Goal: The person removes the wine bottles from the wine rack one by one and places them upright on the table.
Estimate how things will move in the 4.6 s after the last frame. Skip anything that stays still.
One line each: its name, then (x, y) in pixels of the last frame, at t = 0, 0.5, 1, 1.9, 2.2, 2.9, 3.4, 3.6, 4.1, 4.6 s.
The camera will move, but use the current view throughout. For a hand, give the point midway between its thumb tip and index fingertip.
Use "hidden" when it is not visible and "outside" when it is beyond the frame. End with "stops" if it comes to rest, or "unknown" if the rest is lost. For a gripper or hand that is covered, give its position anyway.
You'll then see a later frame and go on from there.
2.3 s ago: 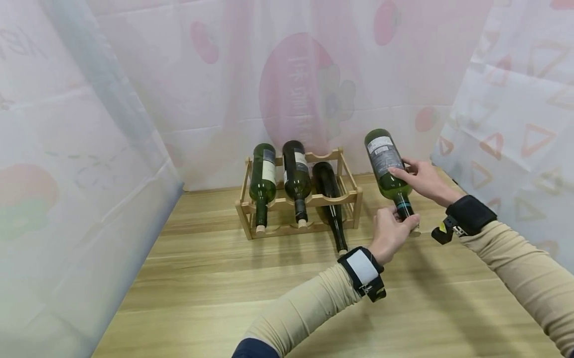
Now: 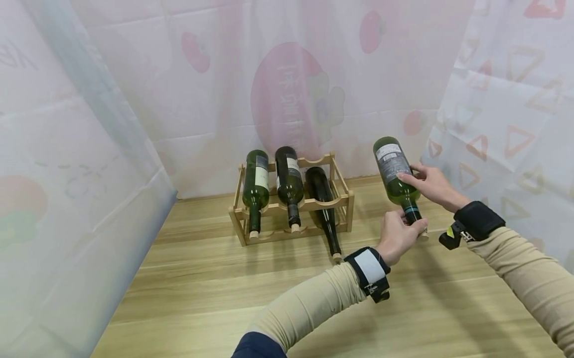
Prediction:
green wine bottle with teal-striped neck: (398, 180) (401, 181) (400, 180) (404, 179) (406, 177) (413, 171) (415, 170) (418, 169) (421, 171) (425, 171)
left hand: (415, 221) (419, 219) (419, 212) (414, 201) (413, 193) (384, 189) (383, 185) (386, 184) (390, 189) (394, 189)
right hand: (395, 170) (400, 169) (409, 188) (397, 188) (404, 189) (408, 169) (414, 166) (414, 163) (418, 157) (421, 154)

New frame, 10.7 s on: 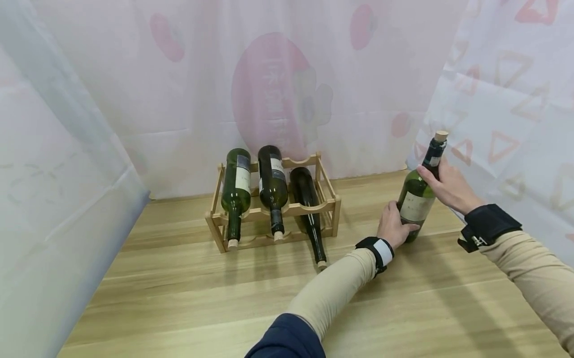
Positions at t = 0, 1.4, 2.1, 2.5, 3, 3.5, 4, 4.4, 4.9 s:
left hand: (401, 214) (385, 221) (364, 229) (350, 231) (335, 232) (321, 233) (310, 234) (300, 236) (288, 243)
right hand: (417, 165) (415, 211) (396, 217) (385, 216) (374, 215) (367, 217) (356, 217) (351, 217) (346, 216)

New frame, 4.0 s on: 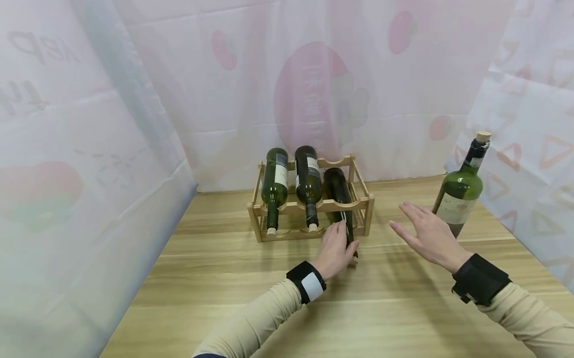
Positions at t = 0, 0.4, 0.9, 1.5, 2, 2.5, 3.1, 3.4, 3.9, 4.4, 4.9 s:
left hand: (343, 229) (332, 230) (320, 236) (301, 233) (298, 221) (301, 215) (311, 207) stops
right hand: (389, 215) (384, 214) (379, 213) (373, 213) (372, 211) (373, 211) (375, 211) (373, 212) (371, 211) (355, 194) (328, 184)

